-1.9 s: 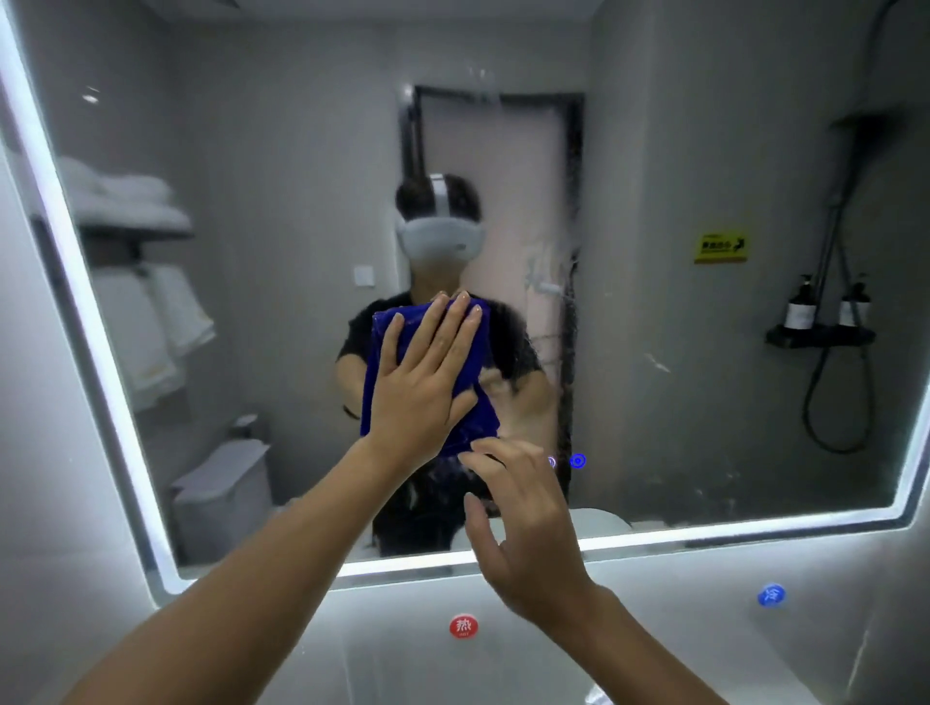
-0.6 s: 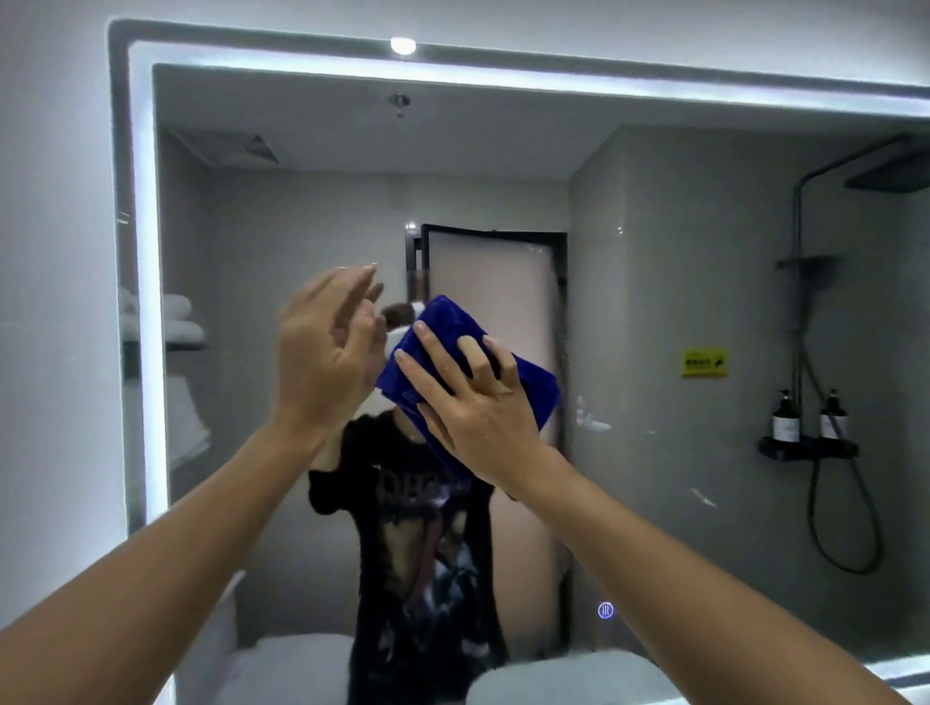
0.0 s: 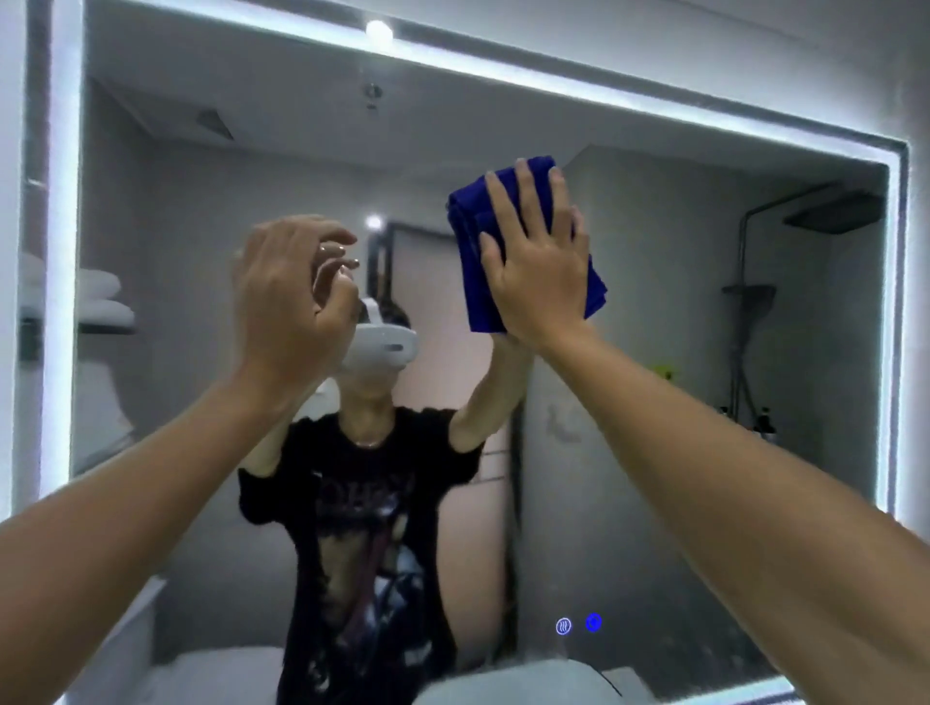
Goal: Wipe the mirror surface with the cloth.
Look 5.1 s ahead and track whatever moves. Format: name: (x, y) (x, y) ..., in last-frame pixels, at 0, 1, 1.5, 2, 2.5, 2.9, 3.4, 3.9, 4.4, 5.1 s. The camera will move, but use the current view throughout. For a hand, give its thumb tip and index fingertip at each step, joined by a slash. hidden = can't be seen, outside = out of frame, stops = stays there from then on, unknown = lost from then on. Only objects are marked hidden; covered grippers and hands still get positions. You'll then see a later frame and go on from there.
blue cleaning cloth: (523, 247) (558, 369) (610, 455) (697, 525) (749, 685) (759, 647) (741, 337) (709, 476) (706, 697) (614, 546)
left hand: (335, 269)/(339, 245) (467, 345)/(486, 325) (510, 432)/(507, 423) (628, 514)/(636, 502) (662, 644)/(657, 633) (686, 641)/(682, 629) (675, 388)/(662, 348) (620, 503)/(608, 473) (578, 641)/(571, 609) (516, 560)/(504, 523)
right hand: (490, 234)/(501, 181) (523, 402)/(495, 360) (582, 486)/(551, 458) (668, 561)/(646, 533) outside/(705, 702) (732, 661)/(715, 660) (712, 333)/(705, 289) (673, 486)/(666, 450) outside (584, 566)/(558, 543)

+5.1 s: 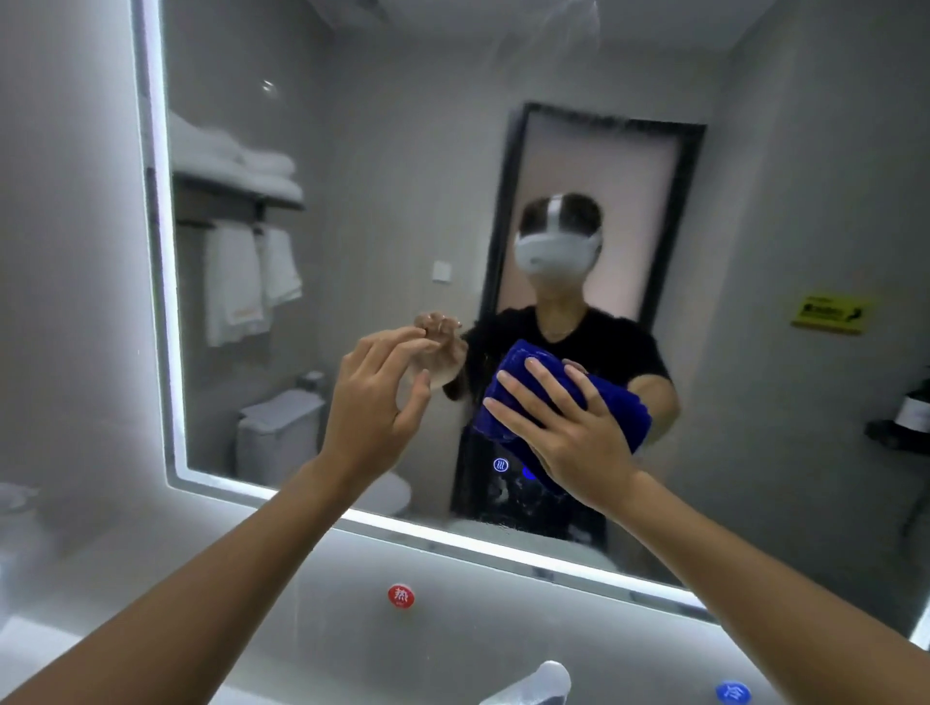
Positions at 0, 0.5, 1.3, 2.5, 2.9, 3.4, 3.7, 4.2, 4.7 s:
blue cleaning cloth: (561, 410) (436, 398) (668, 432) (576, 321) (426, 325) (535, 276) (758, 258) (803, 200) (514, 86)
left hand: (422, 373)/(429, 347) (346, 392)/(357, 362) (585, 409)/(592, 381) (438, 341)/(445, 308) (280, 329)/(293, 290) (425, 296)/(432, 260) (562, 285)/(569, 256) (554, 73)/(559, 16) (361, 61)/outside
right hand: (528, 420)/(501, 390) (404, 413)/(376, 382) (635, 437)/(612, 413) (540, 321)/(516, 288) (396, 331)/(371, 299) (510, 273)/(485, 233) (739, 247)/(738, 194) (778, 180)/(794, 117) (451, 98)/(454, 29)

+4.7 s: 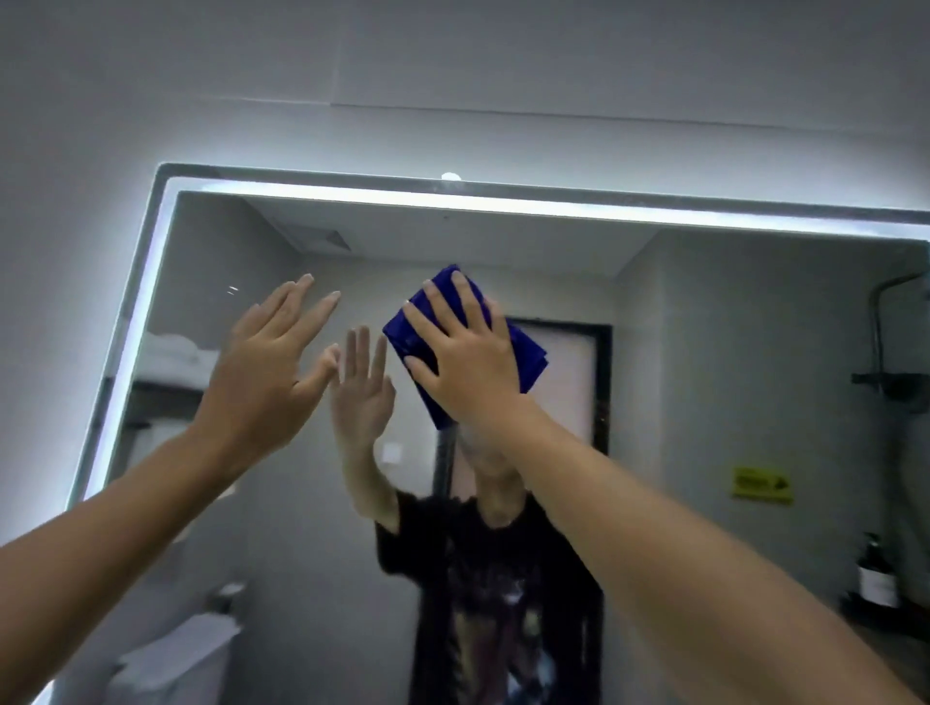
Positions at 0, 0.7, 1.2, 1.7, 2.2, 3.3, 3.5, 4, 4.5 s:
blue cleaning cloth: (464, 346) (688, 357) (624, 343) (464, 351) (418, 395) (230, 605) (221, 615) outside outside
left hand: (337, 347)/(331, 288) (571, 393)/(566, 341) (485, 374)/(471, 316) (487, 358)/(452, 301) (425, 415)/(425, 354) (256, 587)/(220, 537) (250, 598)/(212, 553) outside (87, 699)/(37, 670)
right hand: (411, 356)/(413, 307) (657, 347)/(665, 305) (583, 333)/(595, 286) (465, 296)/(463, 258) (543, 349)/(549, 313) (474, 548)/(468, 496) (416, 598)/(413, 535) outside/(254, 681) outside/(109, 702)

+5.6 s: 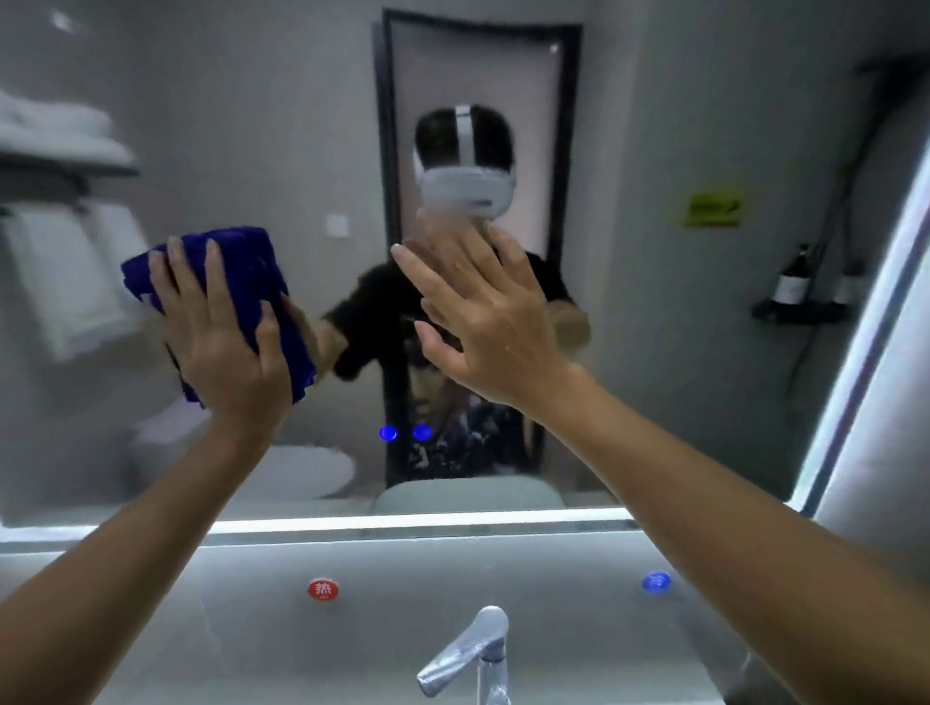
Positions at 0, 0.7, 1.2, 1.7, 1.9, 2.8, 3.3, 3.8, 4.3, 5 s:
blue cleaning cloth: (222, 313) (525, 256) (524, 280) (556, 325) (627, 429) (538, 499) (373, 508) (630, 483) (813, 464) (504, 370)
left hand: (249, 298)/(200, 245) (544, 255)/(529, 198) (401, 240)/(482, 239) (520, 324)/(535, 308) (551, 376)/(562, 364) (464, 495)/(474, 473) (315, 540)/(322, 521) (574, 524)/(590, 511) (711, 527)/(731, 516) (361, 434)/(375, 408)
right hand: (426, 306)/(409, 239) (550, 289)/(556, 230) (474, 290)/(514, 221) (525, 323)/(552, 278) (594, 424)/(635, 393) (506, 510)/(518, 475) (347, 530)/(326, 502) (612, 495)/(613, 465) (797, 456)/(826, 426) (472, 373)/(458, 333)

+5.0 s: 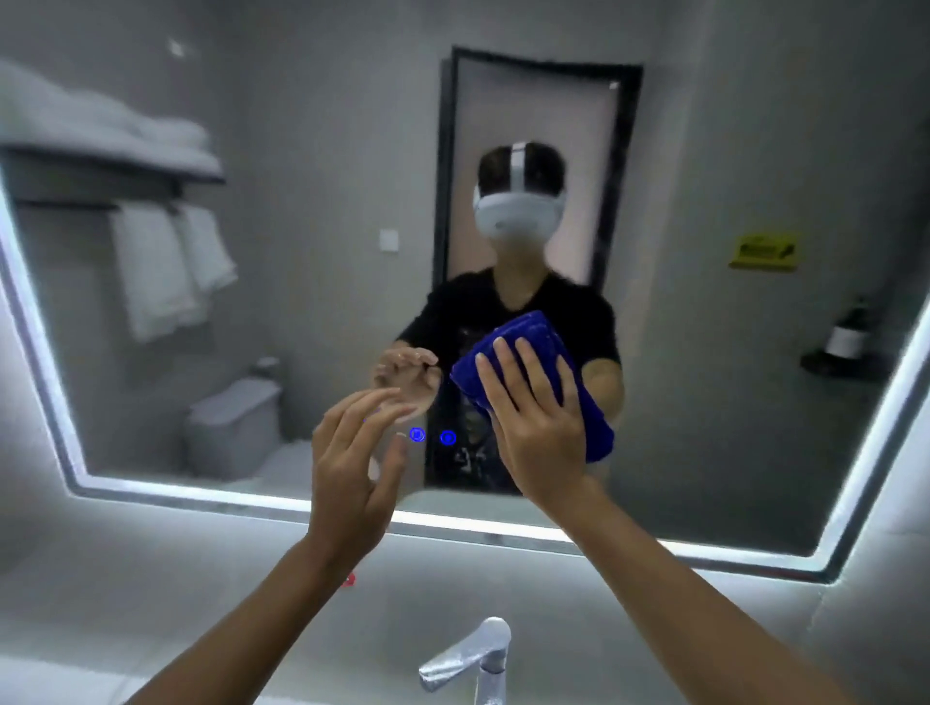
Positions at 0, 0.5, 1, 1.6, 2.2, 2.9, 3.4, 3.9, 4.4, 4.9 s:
blue cleaning cloth: (532, 390) (642, 151) (755, 334) (805, 474) (807, 229) (282, 310) (399, 304) (742, 427) (660, 414) (350, 335)
left hand: (398, 430)/(413, 409) (358, 295)/(371, 264) (487, 321)/(501, 293) (779, 494)/(795, 466) (592, 184)/(597, 145) (63, 329)/(66, 294) (324, 310)/(326, 273) (676, 501)/(687, 473) (529, 409)/(539, 393) (191, 396)/(200, 376)
right hand: (503, 389)/(493, 351) (610, 129)/(634, 61) (738, 313)/(781, 272) (804, 457)/(853, 439) (780, 195)/(824, 139) (251, 317)/(222, 274) (376, 302)/(356, 266) (733, 426)/(762, 389) (646, 400)/(654, 367) (328, 335)/(301, 301)

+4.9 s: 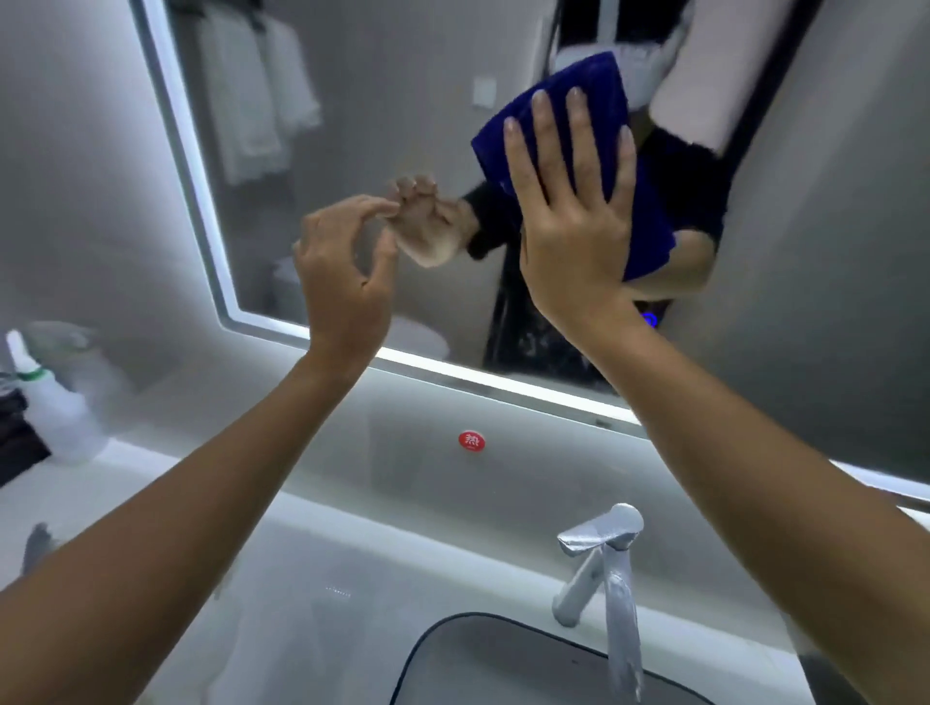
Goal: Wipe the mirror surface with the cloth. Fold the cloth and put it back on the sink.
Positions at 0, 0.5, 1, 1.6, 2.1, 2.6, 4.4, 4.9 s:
blue cleaning cloth: (574, 174) (402, 321) (288, 293) (392, 342) (569, 386) (809, 454) hidden hidden
left hand: (383, 231)/(391, 207) (287, 308)/(290, 287) (137, 343)/(148, 321) (263, 378)/(264, 355) (449, 401)/(450, 367) (718, 445)/(716, 417) unknown
right hand: (541, 173)/(522, 119) (379, 332)/(349, 307) (272, 329)/(223, 291) (409, 369)/(342, 348) (568, 408)/(518, 381) (797, 470)/(756, 446) unknown

